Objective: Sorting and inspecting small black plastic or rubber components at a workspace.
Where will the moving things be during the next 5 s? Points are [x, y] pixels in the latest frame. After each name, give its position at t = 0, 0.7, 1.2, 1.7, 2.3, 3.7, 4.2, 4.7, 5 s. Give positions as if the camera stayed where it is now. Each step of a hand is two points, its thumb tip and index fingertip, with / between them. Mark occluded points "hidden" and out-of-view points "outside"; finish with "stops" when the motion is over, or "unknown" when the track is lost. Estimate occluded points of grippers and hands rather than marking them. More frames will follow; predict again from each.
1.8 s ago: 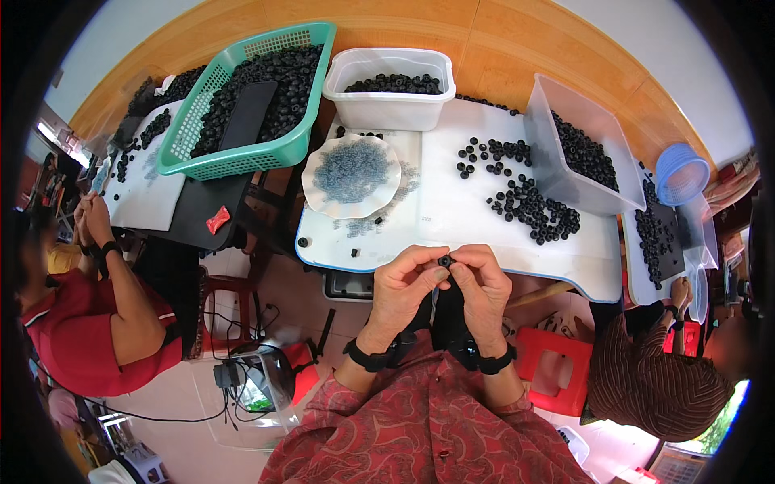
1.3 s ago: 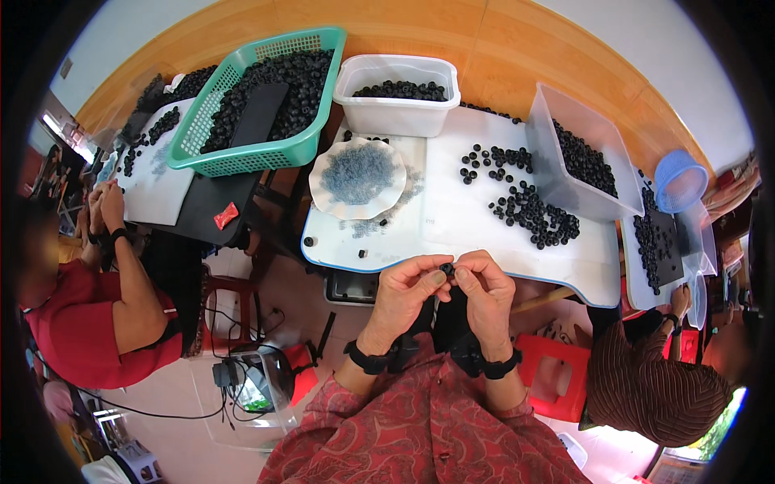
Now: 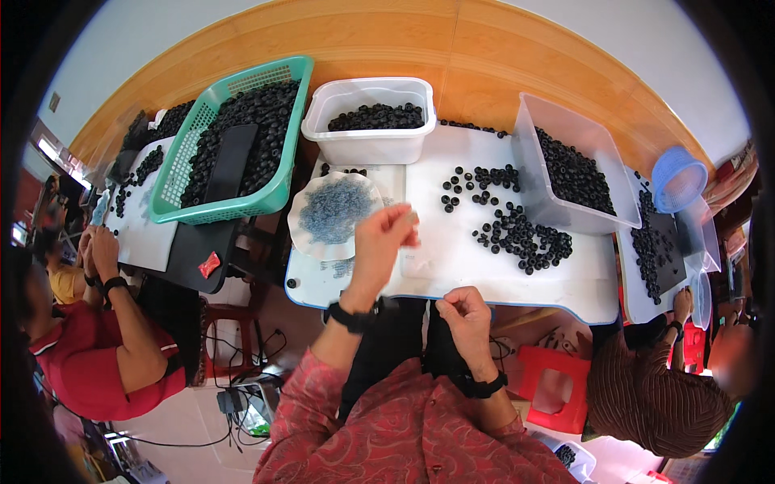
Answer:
black round cap: hidden hidden hidden hidden [492, 240] [491, 240] [476, 264] [439, 288] [432, 286]
left hand: [411, 216]/[412, 210] [380, 266]/[378, 261] [376, 268]/[374, 263] [386, 269]/[384, 262] [387, 273]/[387, 264] [389, 275]/[389, 265] [429, 285]/[430, 275] [435, 291]/[440, 280] [426, 287]/[432, 281]
right hand: [444, 298]/[447, 305] [474, 287]/[475, 278] [491, 258]/[487, 235] [484, 255]/[481, 239] [510, 251]/[509, 234] [493, 247]/[489, 228] [481, 267]/[484, 253] [447, 293]/[447, 281] [438, 292]/[440, 282]

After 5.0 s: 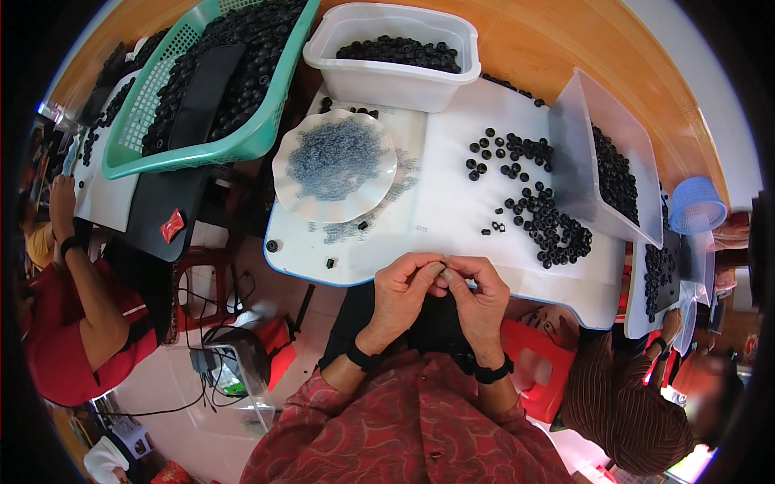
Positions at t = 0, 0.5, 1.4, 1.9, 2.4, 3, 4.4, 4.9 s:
black round cap: [442, 265] [417, 259] [406, 256] [409, 254] [419, 262] [421, 264] stops
small black insert: [486, 231] [486, 231] [486, 231] [486, 231] [486, 231] [486, 231] [460, 252] [438, 267]
left hand: [436, 266]/[443, 258] [411, 263]/[419, 245] [397, 263]/[404, 243] [401, 261]/[408, 241] [410, 267]/[418, 249] [410, 268]/[422, 252] stops
right hand: [449, 273]/[453, 263] [443, 261]/[440, 260] [434, 237]/[434, 224] [436, 252]/[443, 236] [434, 264]/[439, 242] [433, 264]/[442, 242] [465, 258]/[467, 252] [444, 272]/[443, 257]

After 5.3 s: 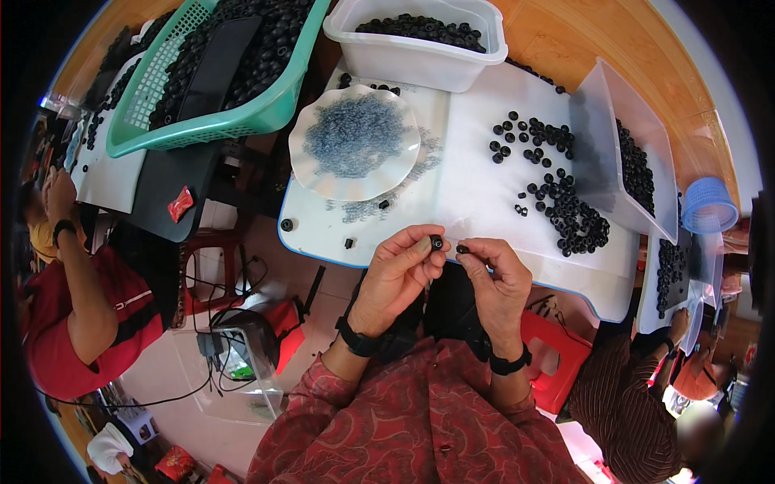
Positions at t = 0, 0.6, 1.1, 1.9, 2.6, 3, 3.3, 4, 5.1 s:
small black insert: [463, 249] [457, 247] [454, 249] [452, 245] [447, 248] stops
right hand: [464, 257]/[469, 244] [462, 254]/[468, 244] [458, 256]/[465, 246] [460, 252]/[464, 243] [456, 252]/[458, 244] [455, 251]/[458, 244] [454, 251]/[457, 244] [455, 254]/[459, 243] [452, 253]/[452, 240]

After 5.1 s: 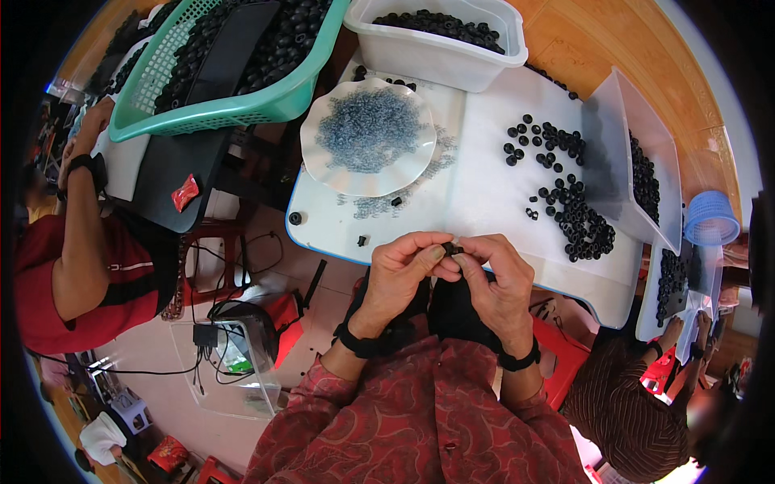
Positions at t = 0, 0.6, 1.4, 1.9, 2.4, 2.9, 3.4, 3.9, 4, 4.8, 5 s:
black round cap: [448, 248] [452, 256] [452, 253] [454, 259] [453, 249] [453, 252] [451, 254] [458, 234] [461, 226] hidden hidden
left hand: [438, 249]/[448, 235] [444, 261]/[453, 243] [448, 261]/[455, 244] [447, 266]/[453, 253] [448, 256]/[452, 240] unknown
right hand: [464, 254]/[466, 242] [463, 260]/[468, 252] [467, 257]/[469, 252] [467, 260]/[467, 260] [469, 253]/[472, 246] [470, 258]/[472, 247] [468, 261]/[467, 252] [469, 239]/[473, 234] [469, 232]/[474, 227] [472, 229]/[474, 225] [481, 230]/[479, 220]

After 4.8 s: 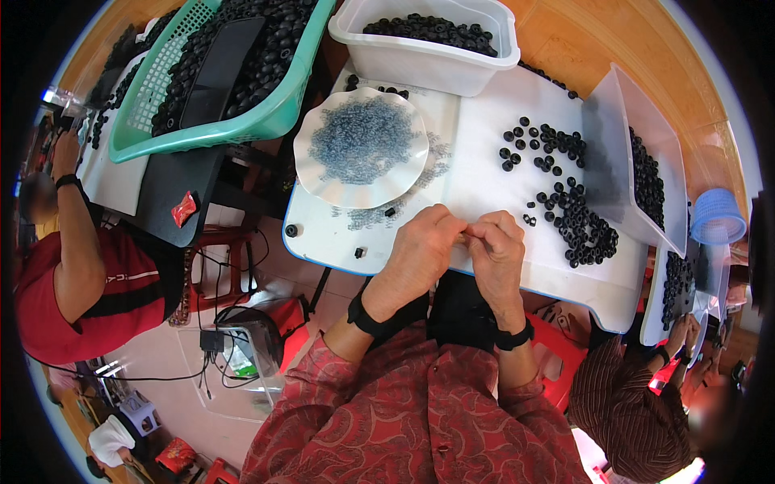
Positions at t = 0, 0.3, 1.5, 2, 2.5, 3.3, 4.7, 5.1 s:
black round cap: hidden hidden hidden hidden hidden [465, 264] [451, 282] [440, 272]
left hand: [455, 235]/[462, 225] [453, 236]/[464, 227] [469, 249]/[471, 229] unknown
right hand: [469, 236]/[470, 233] [477, 237]/[475, 227] [450, 232]/[431, 222] [458, 228]/[436, 222] [444, 294]/[443, 279] outside [463, 286]/[456, 280] [458, 277]/[449, 269]

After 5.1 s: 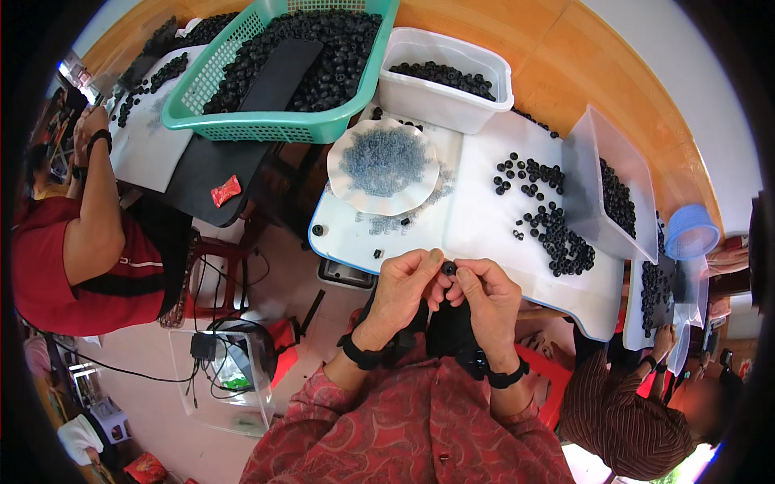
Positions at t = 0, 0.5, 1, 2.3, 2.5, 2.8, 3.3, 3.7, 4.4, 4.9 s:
black round cap: [449, 267] [508, 86] hidden hidden hidden hidden hidden hidden hidden hidden
black round cap: [499, 190] [499, 190] [499, 190] [499, 190] [499, 190] [499, 190] [498, 191] [493, 205] [424, 248] hidden
left hand: [433, 252]/[446, 271] [417, 260]/[431, 269] [424, 271]/[425, 271] stops
right hand: [464, 270]/[456, 265] [511, 108]/[501, 112] [461, 225]/[464, 235] [462, 256]/[472, 260] [503, 249]/[509, 248] [516, 241]/[520, 233] [507, 210]/[502, 192] [492, 211]/[494, 195] [432, 252]/[435, 215] [426, 213]/[402, 189]

